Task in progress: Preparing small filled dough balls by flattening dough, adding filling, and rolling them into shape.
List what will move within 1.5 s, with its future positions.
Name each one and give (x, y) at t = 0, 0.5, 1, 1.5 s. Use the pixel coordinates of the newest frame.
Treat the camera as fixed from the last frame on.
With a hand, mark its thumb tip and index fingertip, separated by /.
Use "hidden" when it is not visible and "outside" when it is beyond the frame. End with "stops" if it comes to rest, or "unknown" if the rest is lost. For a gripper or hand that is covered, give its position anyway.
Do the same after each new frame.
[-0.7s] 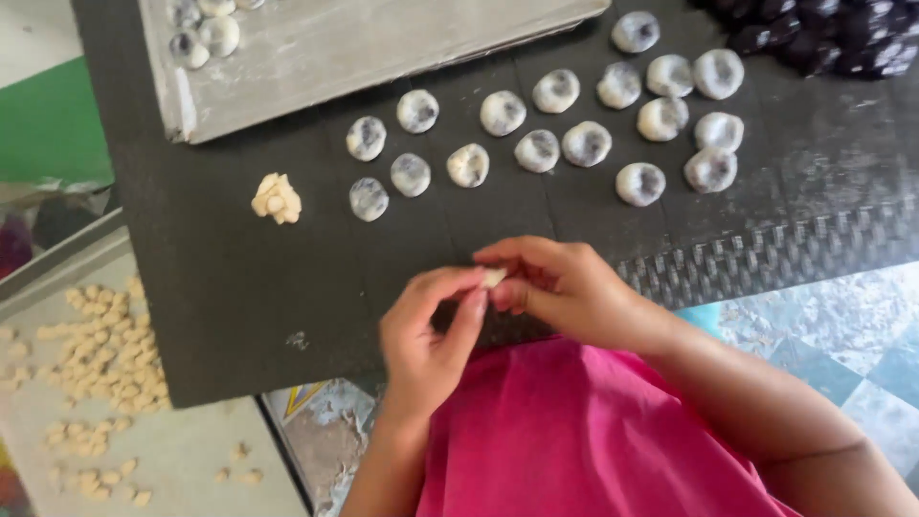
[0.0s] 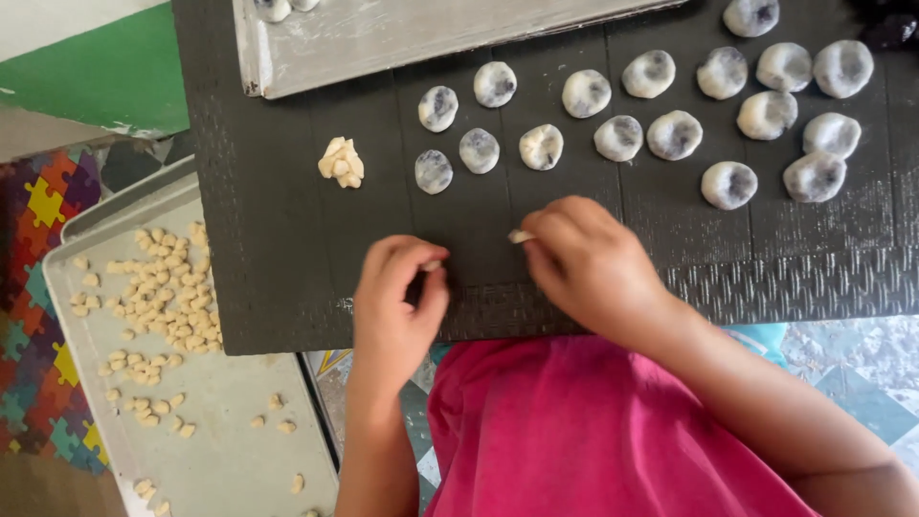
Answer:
pale dough piece: (520, 236) (546, 237) (573, 239) (573, 239)
small pale dough bit: (431, 264) (415, 244) stops
left hand: (436, 264)/(442, 253) (567, 286)/(564, 231) (585, 307)/(567, 229) (583, 306)/(569, 240)
right hand: (527, 240)/(521, 227) (565, 262)/(558, 241) (725, 144)/(685, 97) outside

